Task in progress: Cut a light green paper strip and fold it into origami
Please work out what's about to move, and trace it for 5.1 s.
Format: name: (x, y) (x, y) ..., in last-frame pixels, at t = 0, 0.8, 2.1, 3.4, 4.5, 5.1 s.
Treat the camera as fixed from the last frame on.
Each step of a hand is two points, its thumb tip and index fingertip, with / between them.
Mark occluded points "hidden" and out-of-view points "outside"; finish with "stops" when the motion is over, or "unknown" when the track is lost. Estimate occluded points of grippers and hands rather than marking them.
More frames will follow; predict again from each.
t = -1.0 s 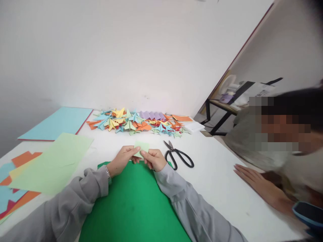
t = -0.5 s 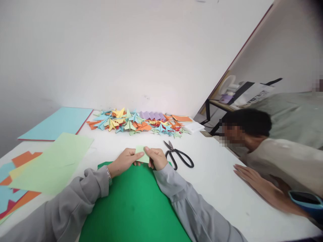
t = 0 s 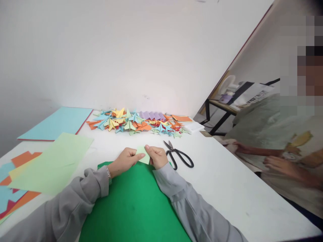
small folded light green paper: (144, 155) (141, 160) (141, 157) (144, 152) (145, 151) (141, 148)
right hand: (145, 145)/(149, 160) (142, 149)/(148, 163) (144, 146)/(148, 160) (142, 149)/(144, 155) (150, 142)/(149, 154) (141, 151)/(146, 158)

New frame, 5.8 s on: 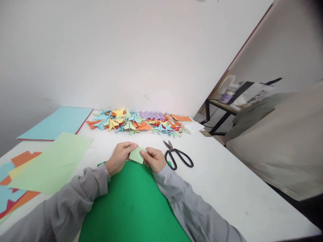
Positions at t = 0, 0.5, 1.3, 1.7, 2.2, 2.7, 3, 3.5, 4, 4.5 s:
small folded light green paper: (137, 155) (139, 157) (139, 159) (140, 160) (140, 159) (141, 157) (142, 154) (142, 149) (143, 149) (144, 147)
left hand: (139, 145)/(138, 149) (139, 148)/(138, 152) (141, 150)/(138, 156) (141, 150)/(137, 157) (139, 148)/(136, 156) (138, 146)/(137, 156) (143, 155)/(139, 161) (142, 150)/(136, 159) (140, 149)/(137, 159) (135, 146)/(136, 156)
right hand: (141, 151)/(145, 160) (143, 148)/(145, 157) (142, 150)/(145, 158) (141, 151)/(143, 157) (141, 150)/(144, 156) (143, 148)/(147, 156) (146, 145)/(148, 155) (142, 148)/(145, 157) (142, 149)/(145, 155) (144, 147)/(147, 153)

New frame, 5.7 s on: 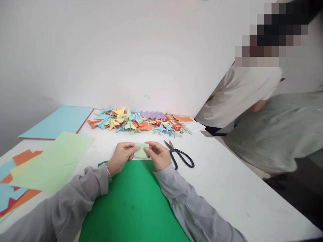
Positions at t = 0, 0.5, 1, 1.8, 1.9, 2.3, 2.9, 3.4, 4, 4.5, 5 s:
small folded light green paper: (141, 150) (141, 153) (140, 154) (139, 155) (138, 156) (137, 158) (137, 157) (137, 158) (141, 152) (141, 152) (145, 152)
left hand: (140, 147)/(137, 152) (141, 148)/(140, 152) (140, 148)/(140, 153) (141, 147)/(143, 150) (141, 147)/(142, 151) (143, 150)/(142, 151) (140, 146)/(140, 153) (139, 145)/(139, 153) (142, 148)/(140, 153) (145, 157)/(142, 159) (145, 155)/(141, 155)
right hand: (145, 148)/(145, 143) (144, 147)/(145, 146) (143, 148)/(144, 146) (143, 148)/(145, 150) (143, 149)/(144, 151) (142, 150)/(144, 153) (143, 150)/(145, 153) (143, 149)/(144, 154) (145, 146)/(147, 151) (145, 146)/(147, 150) (149, 145)/(151, 151)

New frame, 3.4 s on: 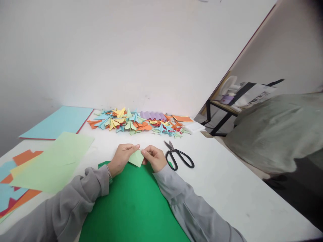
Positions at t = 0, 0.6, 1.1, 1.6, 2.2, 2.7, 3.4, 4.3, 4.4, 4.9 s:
small folded light green paper: (136, 158) (140, 152) (141, 152) (144, 152) (144, 150) (144, 149) (144, 150) (143, 151) (143, 151) (142, 147)
left hand: (139, 146)/(139, 153) (141, 149)/(140, 153) (145, 157)/(142, 159) (144, 155)/(141, 155) (144, 158)/(145, 145) (144, 155)/(144, 149) (144, 159)/(145, 151) (145, 157)/(144, 150) (145, 157)/(144, 150) (142, 152)/(142, 146)
right hand: (142, 149)/(144, 154) (145, 147)/(146, 152) (145, 147)/(146, 151) (148, 146)/(151, 151) (149, 145)/(151, 149) (149, 145)/(151, 150) (149, 145)/(149, 148) (149, 145)/(149, 149) (149, 145)/(149, 149) (148, 149)/(145, 145)

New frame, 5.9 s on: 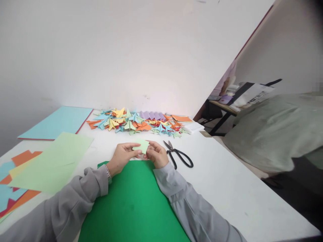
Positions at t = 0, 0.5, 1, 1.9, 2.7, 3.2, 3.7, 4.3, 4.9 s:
left hand: (143, 152)/(141, 145) (144, 154)/(142, 146) (140, 150)/(140, 146) (139, 148)/(138, 146) (140, 149)/(139, 149) (144, 152)/(144, 160) (145, 153)/(147, 160) stops
right hand: (146, 151)/(145, 142) (145, 151)/(144, 147) (143, 152)/(143, 147) (143, 149)/(144, 149) (147, 147)/(149, 147) (145, 148)/(148, 149) (147, 146)/(149, 147) (146, 148)/(148, 148) (147, 148)/(152, 147)

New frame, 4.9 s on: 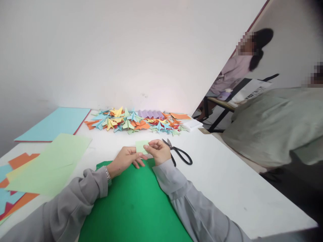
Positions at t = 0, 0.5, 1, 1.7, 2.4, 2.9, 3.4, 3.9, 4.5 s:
small folded light green paper: (142, 148) (142, 147) (142, 147) (143, 148) (143, 148) (139, 150) (137, 150) (134, 149) (126, 167)
left hand: (145, 153)/(146, 158) (144, 156)/(144, 159) (143, 153)/(143, 159) (142, 155)/(144, 161) (140, 157)/(144, 162) (145, 152)/(145, 158) (143, 151)/(143, 160) (142, 152)/(138, 162) (130, 174)/(127, 187)
right hand: (144, 146)/(150, 145) (144, 145)/(150, 144) (144, 145)/(150, 144) (145, 145)/(150, 144) (145, 145)/(150, 143) (140, 149)/(145, 147) (141, 147)/(144, 152) (137, 147)/(144, 155) (120, 157)/(126, 171)

